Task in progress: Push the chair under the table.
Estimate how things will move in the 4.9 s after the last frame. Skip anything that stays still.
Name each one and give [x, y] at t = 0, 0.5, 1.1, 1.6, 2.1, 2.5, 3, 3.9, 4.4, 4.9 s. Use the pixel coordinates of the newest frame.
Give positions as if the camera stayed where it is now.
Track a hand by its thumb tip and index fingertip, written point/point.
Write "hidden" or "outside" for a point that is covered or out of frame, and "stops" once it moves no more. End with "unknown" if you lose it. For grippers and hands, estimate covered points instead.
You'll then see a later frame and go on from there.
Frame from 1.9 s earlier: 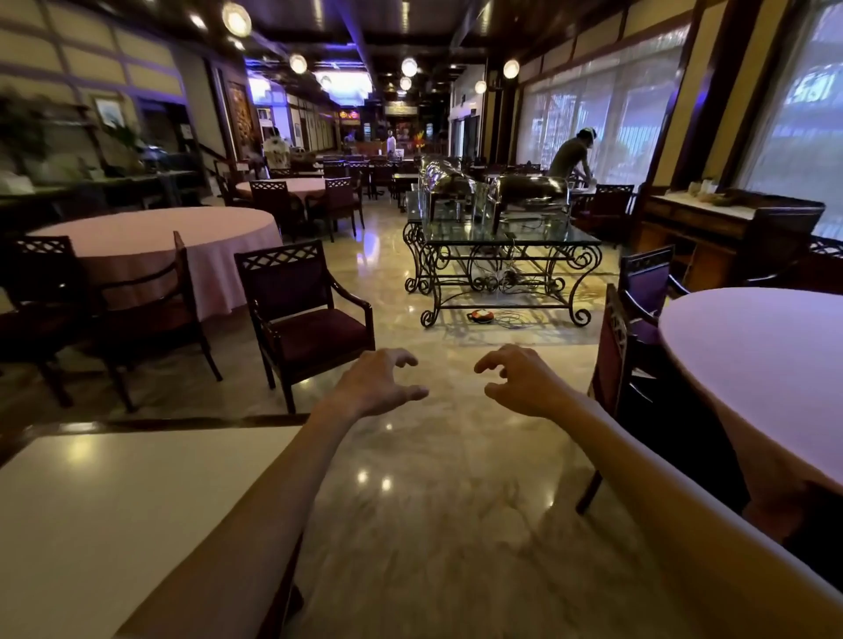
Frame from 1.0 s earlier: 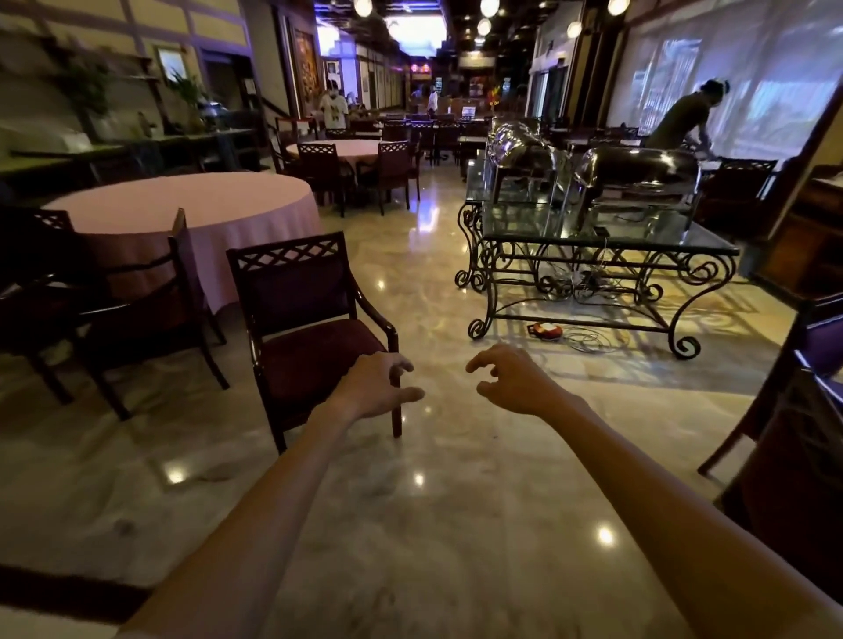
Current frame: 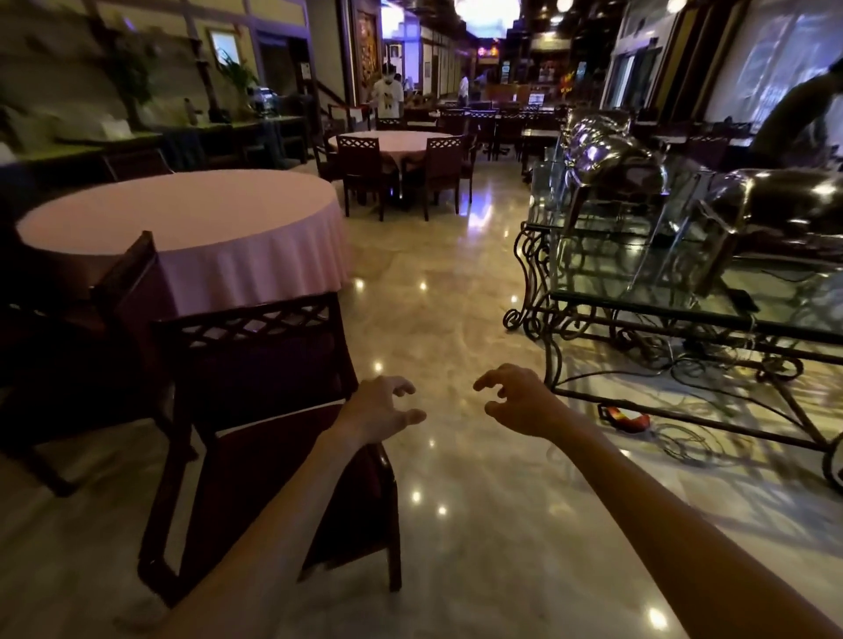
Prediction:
wooden armchair with maroon upholstery: [270, 455] [270, 455] [270, 455] [255, 448] [276, 465] [280, 457] [282, 452] [270, 417] [265, 412] [247, 423]
left hand: [427, 415]/[414, 391] [421, 301]/[411, 294] [356, 261]/[348, 265] [293, 276]/[293, 287] [271, 283]/[276, 309] [260, 289]/[267, 315] [273, 304]/[287, 315] [294, 295]/[302, 318] [288, 304]/[312, 320] [276, 322]/[298, 345]
right hand: [485, 408]/[474, 390] [450, 296]/[441, 289] [381, 245]/[370, 242] [292, 247]/[279, 250] [238, 276]/[224, 281] [223, 302]/[221, 313] [233, 314]/[221, 321] [267, 300]/[253, 307] [251, 309]/[253, 310] [237, 325]/[238, 326]

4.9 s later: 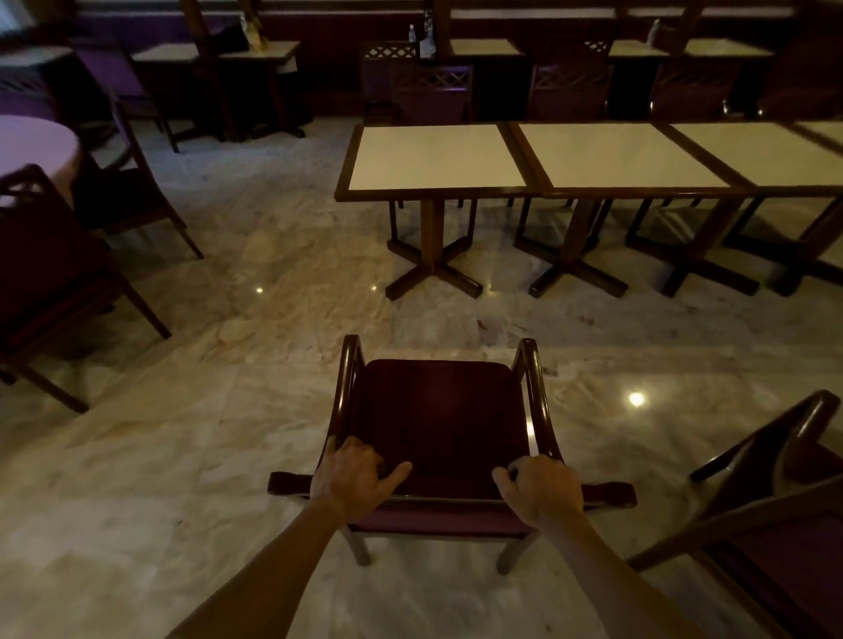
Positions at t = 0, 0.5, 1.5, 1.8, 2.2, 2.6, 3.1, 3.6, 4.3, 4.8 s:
wooden armchair with maroon upholstery: [441, 441] [443, 396] [443, 303] [441, 283] [440, 270] [440, 269] [442, 272] [451, 279] stops
left hand: [410, 462]/[379, 482] [410, 385]/[388, 405] [422, 254]/[405, 270] [424, 224]/[407, 244] [421, 208]/[407, 222] [423, 204]/[410, 219] [428, 202]/[415, 218] [442, 184]/[436, 189] [671, 163]/[673, 157] outside
right hand: [495, 463]/[514, 490] [492, 386]/[507, 409] [481, 250]/[492, 267] [475, 228]/[487, 241] [472, 207]/[482, 222] [473, 203]/[483, 217] [479, 201]/[488, 215] [487, 173]/[486, 174] [722, 184]/[728, 181] outside

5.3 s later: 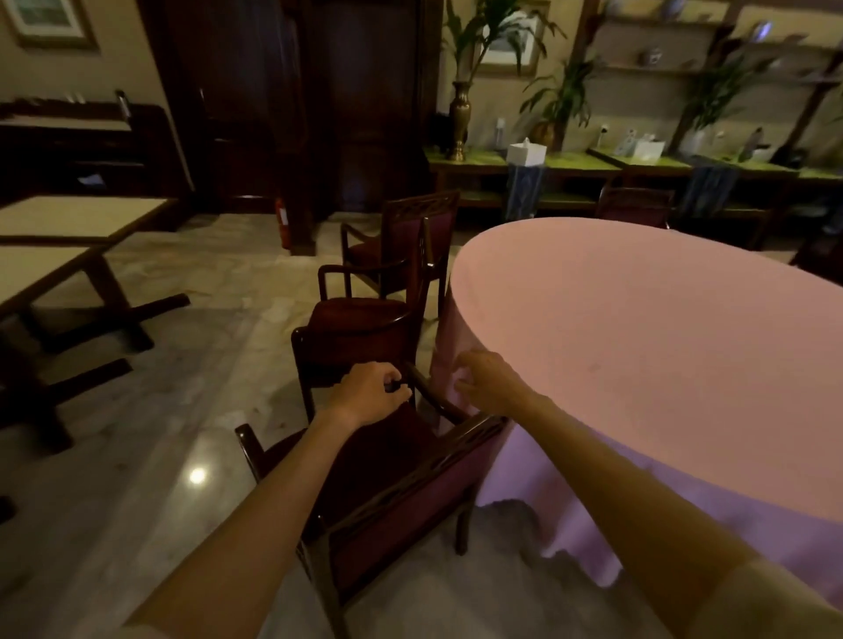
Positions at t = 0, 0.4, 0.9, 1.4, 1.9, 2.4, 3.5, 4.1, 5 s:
wooden armchair with maroon upholstery: [382, 481] [382, 481] [384, 457] [385, 450] [376, 434] [365, 448] [291, 452] [185, 450] [22, 447]
left hand: [410, 389]/[400, 376] [409, 433]/[398, 444] [400, 442]/[392, 482] [397, 449]/[388, 480] [379, 435]/[383, 456] [401, 425]/[412, 447] [317, 425]/[331, 447] [187, 430]/[198, 450] [1, 437]/[1, 459]
right hand: [459, 380]/[455, 373] [449, 422]/[446, 421] [438, 423]/[458, 431] [441, 418]/[460, 422] [425, 402]/[440, 409] [419, 380]/[431, 379] [327, 386]/[345, 380] [211, 387]/[236, 381] [51, 394]/[86, 384]

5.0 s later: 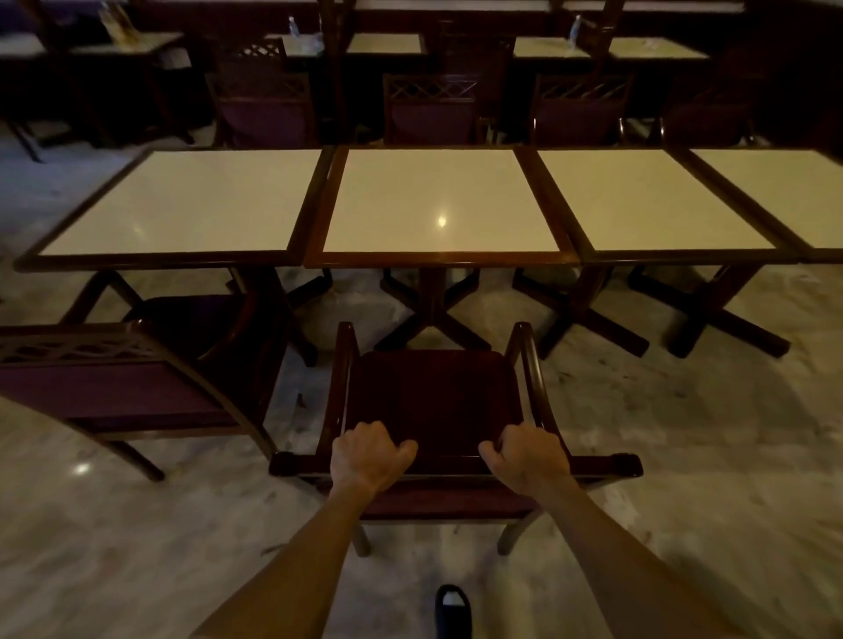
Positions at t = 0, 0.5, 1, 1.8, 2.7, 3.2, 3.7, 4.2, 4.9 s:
wooden armchair with maroon upholstery: [439, 428] [435, 362] [438, 342] [435, 334] [455, 368] stops
left hand: [411, 438]/[385, 458] [411, 344]/[391, 358] [415, 322]/[396, 333] [412, 310]/[394, 323] [500, 238]/[499, 239] outside unknown
right hand: [482, 439]/[511, 463] [470, 346]/[495, 365] [472, 322]/[494, 336] [469, 308]/[491, 323] [552, 255]/[553, 255] outside unknown

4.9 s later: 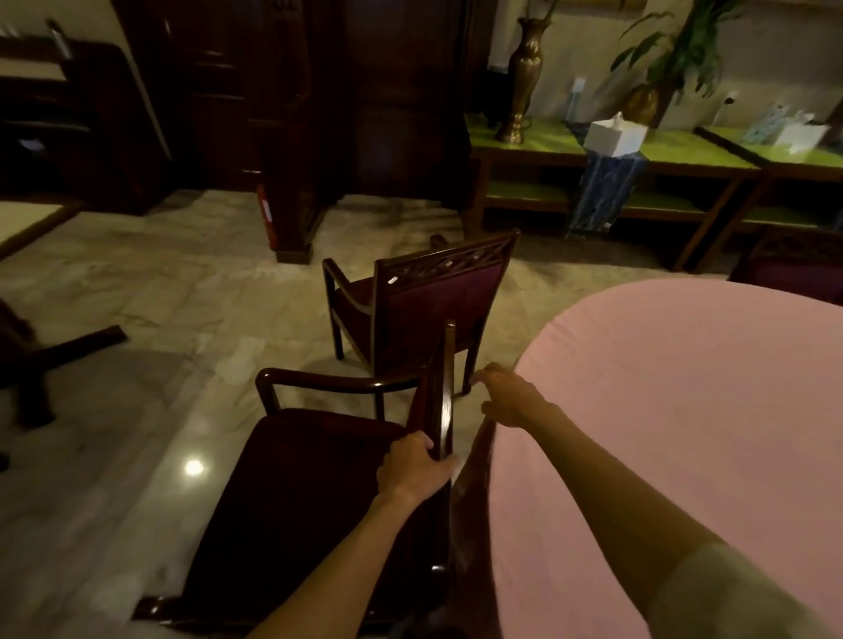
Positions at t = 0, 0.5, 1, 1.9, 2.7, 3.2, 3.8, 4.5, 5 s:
wooden armchair with maroon upholstery: [342, 494] [346, 488] [320, 500] [174, 557] [178, 460] [158, 472] [103, 476] [15, 462] outside
left hand: [461, 454]/[434, 443] [455, 480]/[436, 458] [409, 537]/[402, 524] outside [120, 467]/[106, 538] [134, 499]/[153, 530] [60, 497]/[77, 534] outside outside
right hand: [487, 405]/[471, 379] [461, 395]/[430, 373] [434, 418]/[416, 388] [173, 566]/[240, 552] [208, 401]/[245, 408] [199, 387]/[234, 386] [137, 387]/[175, 385] [48, 381]/[92, 379] outside/[9, 374]

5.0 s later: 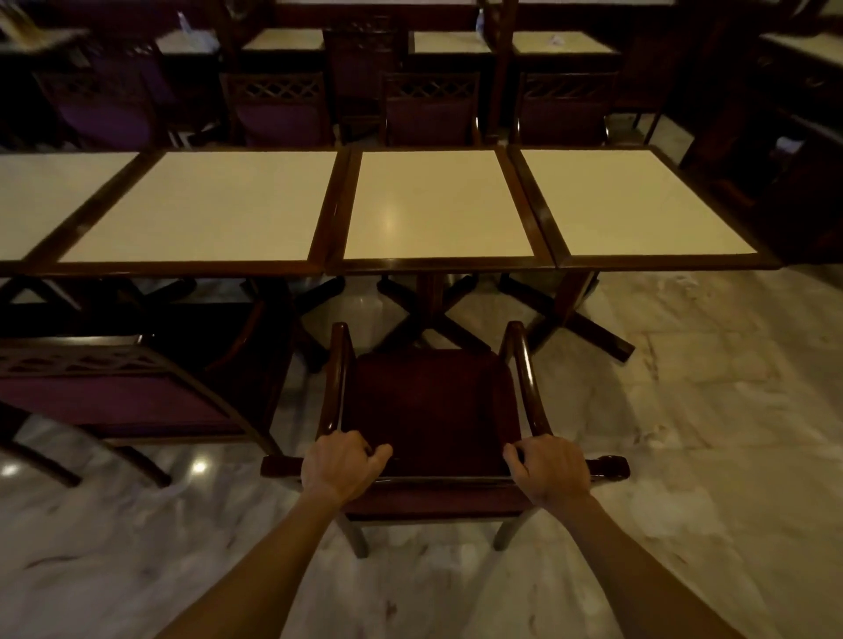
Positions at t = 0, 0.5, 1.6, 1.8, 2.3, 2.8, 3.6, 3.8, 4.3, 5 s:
wooden armchair with maroon upholstery: [435, 430] [434, 355] [429, 364] stops
left hand: [386, 440]/[362, 469] [394, 355]/[371, 380] [415, 280]/[415, 284] [430, 287]/[430, 291] [786, 526]/[775, 533] unknown
right hand: [505, 441]/[525, 473] [496, 357]/[514, 383] [499, 282]/[499, 283] [515, 294]/[513, 290] outside unknown

